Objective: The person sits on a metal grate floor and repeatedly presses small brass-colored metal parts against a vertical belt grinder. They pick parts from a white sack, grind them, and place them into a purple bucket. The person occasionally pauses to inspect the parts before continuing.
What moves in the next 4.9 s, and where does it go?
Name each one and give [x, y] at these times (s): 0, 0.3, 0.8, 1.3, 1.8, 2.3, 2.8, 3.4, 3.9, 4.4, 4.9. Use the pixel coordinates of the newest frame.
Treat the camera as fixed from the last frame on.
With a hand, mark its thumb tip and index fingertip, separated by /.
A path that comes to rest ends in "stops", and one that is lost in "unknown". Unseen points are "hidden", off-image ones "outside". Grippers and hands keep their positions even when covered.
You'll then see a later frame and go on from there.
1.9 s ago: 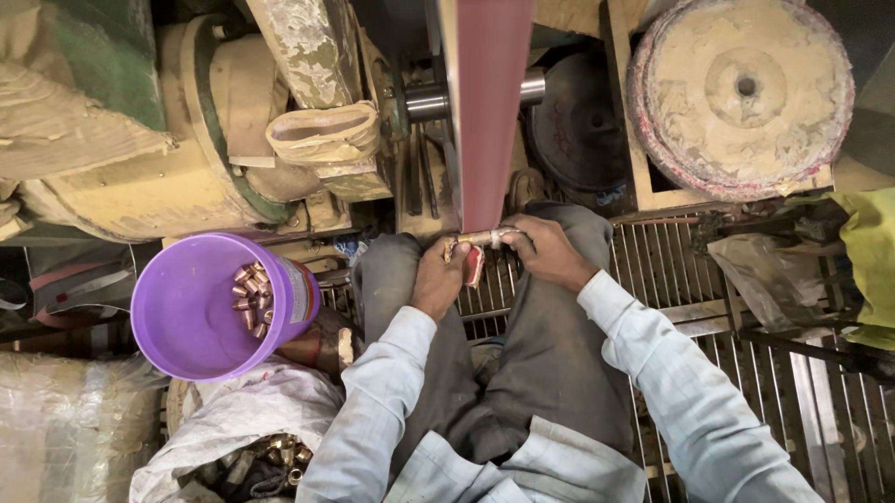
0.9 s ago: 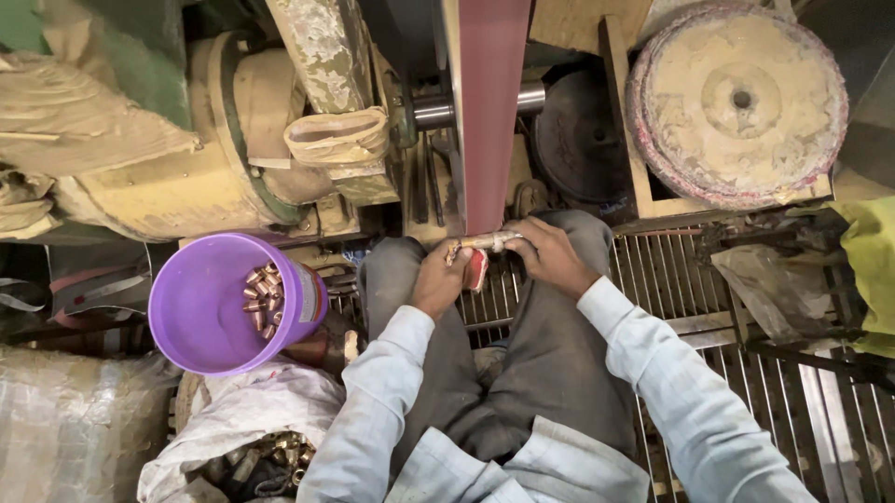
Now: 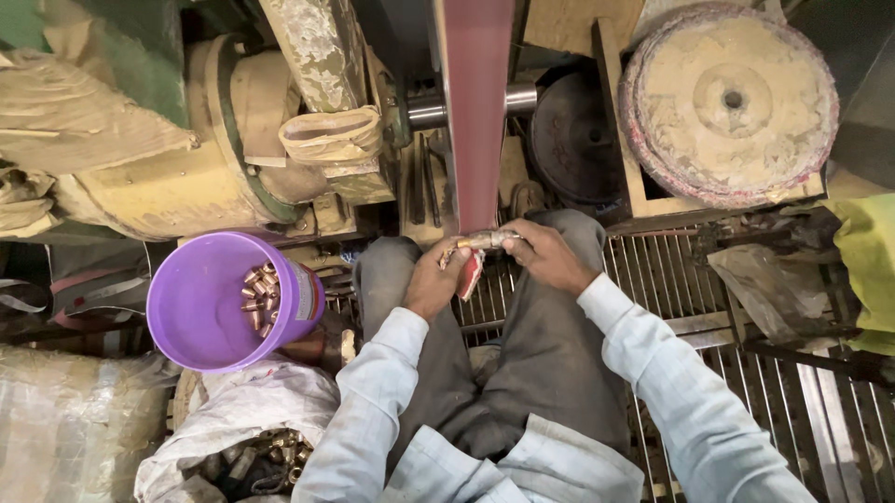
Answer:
metal holder rod: [501, 238] [501, 234] [500, 237] [519, 293] [509, 261] [500, 231] [500, 233] [498, 235] [512, 265] [499, 237] [495, 234]
red and yellow pad: [468, 272] [469, 267] [472, 267] [467, 329] [469, 291] [470, 261] [473, 260] [471, 261] [469, 295] [468, 266] [471, 260]
brass fitting: [477, 242] [476, 237] [478, 238] [482, 294] [481, 262] [474, 236] [476, 235] [474, 237] [479, 267] [472, 240] [472, 237]
left hand: [465, 250]/[469, 243] [467, 244]/[472, 243] [470, 242]/[475, 249] [470, 307]/[469, 278] [470, 274]/[464, 255] [465, 244]/[462, 241] [467, 243]/[462, 239] [465, 242]/[460, 240] [468, 278]/[466, 256] [464, 246]/[464, 242] [464, 244]/[462, 239]
right hand: [504, 241]/[498, 236] [504, 231]/[506, 242] [505, 226]/[504, 245] [523, 300]/[516, 276] [514, 265]/[508, 248] [504, 233]/[500, 225] [504, 228]/[506, 230] [500, 222]/[501, 244] [518, 277]/[515, 256] [504, 243]/[500, 228] [502, 228]/[510, 233]

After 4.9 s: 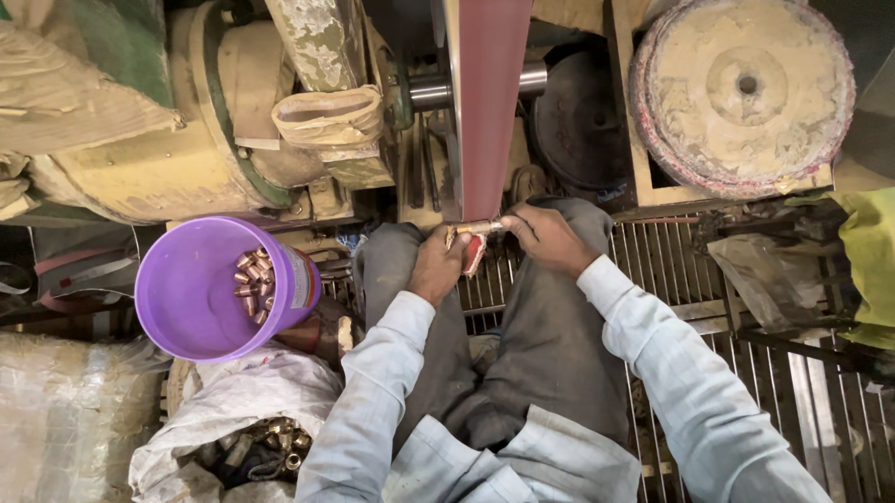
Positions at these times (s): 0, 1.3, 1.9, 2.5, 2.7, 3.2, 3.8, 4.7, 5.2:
metal holder rod: [498, 225] [512, 231] [495, 227] [501, 245] [474, 299] [438, 353] [441, 368] [415, 424] [459, 415]
red and yellow pad: [473, 251] [472, 264] [465, 257] [467, 272] [443, 328] [190, 358] [228, 406] [286, 481] [416, 452]
brass fitting: [474, 228] [478, 233] [468, 230] [478, 242] [452, 297] hidden hidden hidden hidden
brass fitting: hidden hidden hidden hidden hidden hidden hidden [300, 449] [426, 421]
left hand: [466, 234]/[463, 229] [470, 243]/[465, 232] [459, 237]/[461, 233] [463, 249]/[462, 245] [439, 300]/[443, 291] [176, 340]/[161, 340] [294, 444]/[270, 443] [314, 459]/[294, 442] [432, 423]/[416, 412]
right hand: [506, 219]/[514, 224] [513, 206]/[528, 245] [497, 234]/[491, 222] [508, 233]/[515, 263] [483, 307]/[494, 319] [440, 364]/[437, 345] [449, 377]/[442, 365] [422, 440]/[411, 408] [463, 434]/[460, 400]

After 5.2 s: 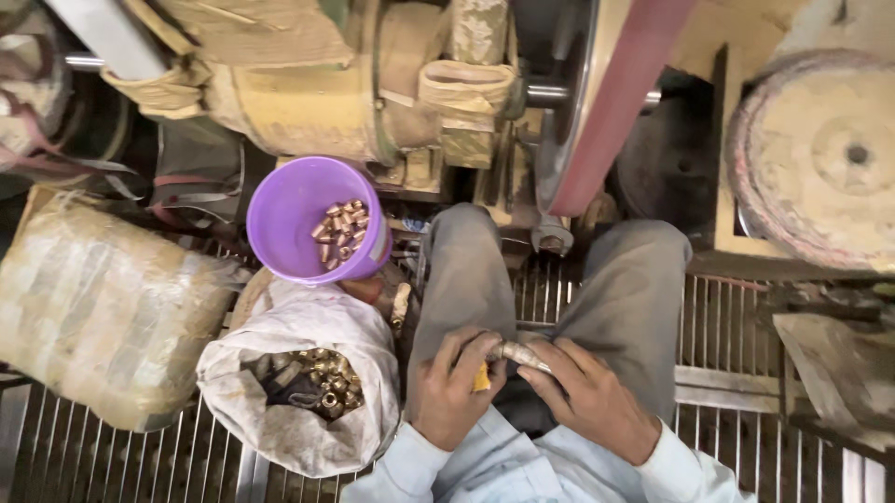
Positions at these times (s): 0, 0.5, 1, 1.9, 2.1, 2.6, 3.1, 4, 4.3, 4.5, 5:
metal holder rod: [526, 356] [544, 346] [553, 335] [574, 303] [581, 274] [589, 217] [585, 219] [585, 243] [584, 221] [581, 218] [586, 234]
red and yellow pad: [481, 376] [507, 371] [493, 342] [534, 323] [536, 299] [553, 245] [550, 244] [538, 267] [545, 244] [546, 243] [547, 258]
brass fitting: [496, 351] [525, 341] [537, 329] [554, 297] [555, 271] [566, 217] [561, 218] [559, 239] [561, 218] [560, 217] [564, 231]
left hand: [498, 358]/[493, 337] [519, 358]/[520, 331] [519, 343]/[511, 302] [546, 305]/[552, 286] [545, 281]/[548, 266] [560, 225]/[566, 224] [556, 224]/[561, 228] [549, 246]/[554, 234] [553, 227]/[558, 221] [554, 223]/[559, 221] [557, 233]/[561, 235]
right hand: [525, 375]/[530, 342] [538, 350]/[532, 340] [565, 336]/[548, 343] [576, 307]/[572, 299] [577, 281]/[578, 267] [585, 223]/[587, 215] [579, 222]/[583, 215] [579, 249]/[580, 235] [578, 228]/[577, 221] [575, 223]/[573, 219] [579, 236]/[574, 234]

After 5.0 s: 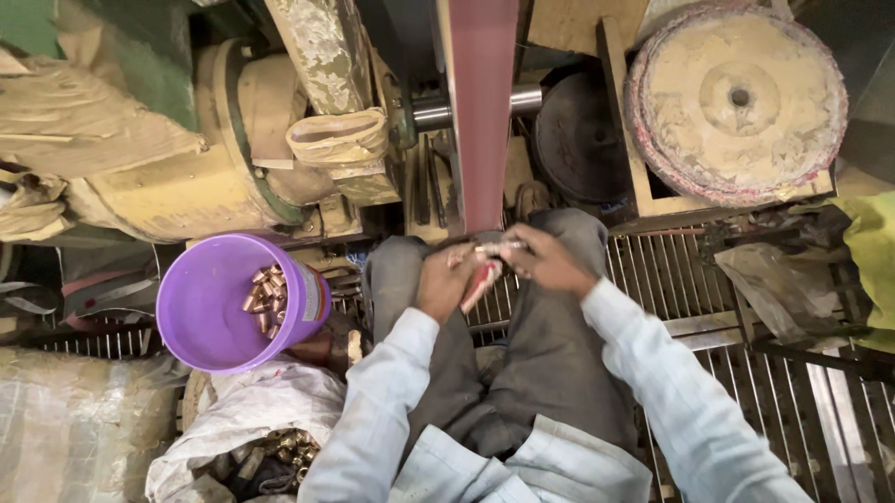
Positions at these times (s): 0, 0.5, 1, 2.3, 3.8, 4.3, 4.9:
metal holder rod: [509, 247] [515, 332] [522, 317] [511, 270] [503, 239] [511, 269] [501, 234]
red and yellow pad: [478, 282] [419, 332] [419, 361] [480, 287] [475, 257] [468, 279] [472, 251]
brass fitting: [487, 250] [492, 332] [500, 318] [490, 270] [484, 238] [483, 270] [482, 237]
left hand: [480, 255]/[486, 254] [426, 345]/[414, 302] [430, 372]/[409, 338] [485, 281]/[488, 269] [478, 243]/[486, 251] [480, 280]/[482, 259] [479, 245]/[486, 246]
right hand: [501, 253]/[498, 250] [514, 344]/[511, 318] [518, 329]/[518, 310] [516, 280]/[512, 258] [502, 223]/[510, 243] [508, 283]/[511, 256] [501, 238]/[499, 227]

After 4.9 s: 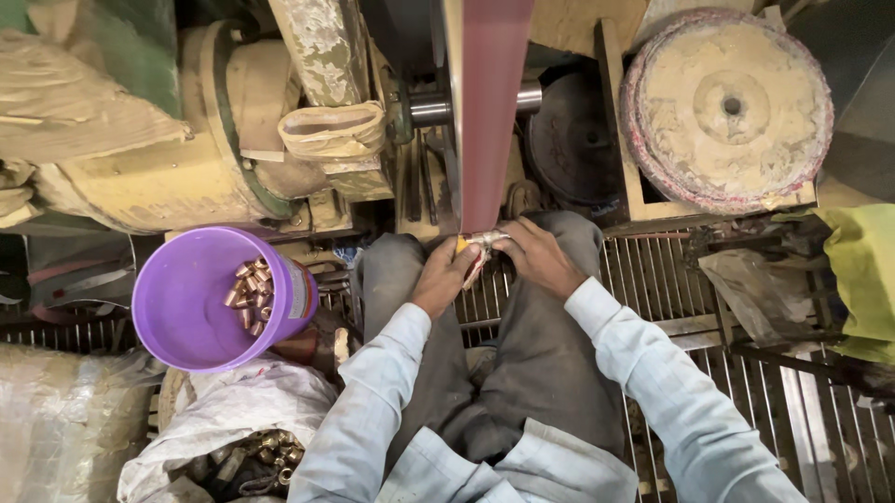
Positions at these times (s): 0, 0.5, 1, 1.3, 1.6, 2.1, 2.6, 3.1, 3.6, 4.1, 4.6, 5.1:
metal holder rod: [498, 236] [493, 238] [494, 243] [513, 292] [507, 312] [486, 375] [436, 419] [415, 458] [456, 466] [480, 479] [490, 453] [497, 472]
red and yellow pad: [467, 253] [467, 254] [466, 260] [466, 299] [464, 316] [441, 380] outside outside outside outside [430, 499] [454, 502]
brass fitting: [478, 239] [478, 238] [475, 244] [484, 292] [483, 312] [463, 372] hidden hidden hidden hidden hidden hidden
brass fitting: hidden hidden hidden hidden hidden hidden hidden hidden [417, 481] [450, 487] [466, 461] [469, 471]
left hand: [474, 246]/[482, 248] [476, 247]/[479, 248] [473, 249]/[474, 247] [476, 304]/[481, 281] [478, 325]/[484, 297] [462, 383]/[466, 360] [253, 489]/[249, 479] [260, 480]/[257, 462] outside/[407, 476] [442, 494]/[444, 480] [454, 485]/[451, 461] [472, 483]/[473, 458]
right hand: [498, 241]/[496, 229] [497, 227]/[502, 248] [494, 226]/[503, 253] [506, 306]/[509, 281] [505, 327]/[508, 300] [489, 389]/[487, 361] [455, 424]/[431, 419] [435, 450]/[410, 470] [450, 493]/[441, 452] outside/[470, 462] [516, 443]/[489, 451] [526, 486]/[491, 459]

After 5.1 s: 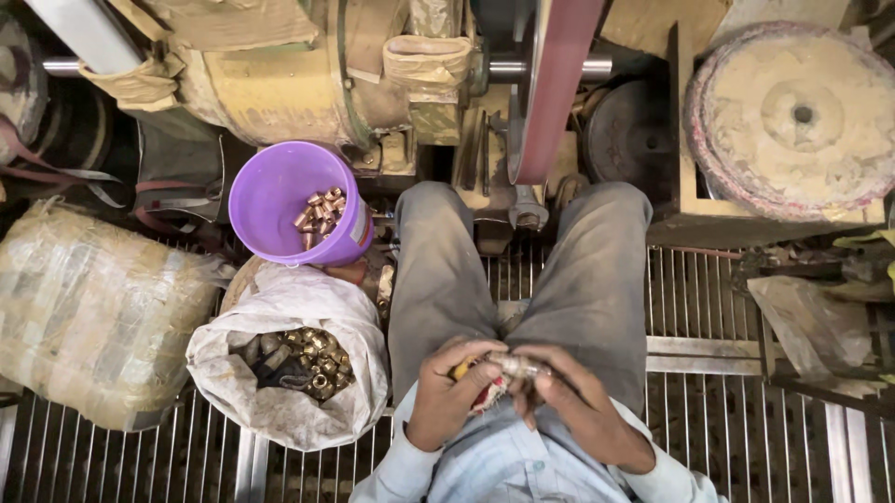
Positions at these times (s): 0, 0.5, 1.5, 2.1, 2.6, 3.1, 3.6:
metal holder rod: [522, 366] [536, 357] [539, 318] [553, 325] [551, 333] [538, 342] [541, 341]
red and yellow pad: [478, 384] [490, 374] [517, 368] [500, 339] [498, 338] [496, 336] [494, 349]
brass fitting: [496, 361] [503, 352] [526, 335] [523, 329] [521, 328] [517, 330] [521, 338]
left hand: [498, 370]/[502, 351] [506, 358]/[507, 351] [512, 325]/[538, 349] [530, 337]/[520, 311] [528, 337]/[526, 307] [527, 336]/[525, 309] [522, 355]/[525, 326]
right hand: [547, 377]/[517, 359] [536, 372]/[534, 344] [528, 338]/[522, 319] [563, 339]/[561, 314] [564, 343]/[560, 326] [566, 329]/[558, 362] [533, 346]/[535, 346]

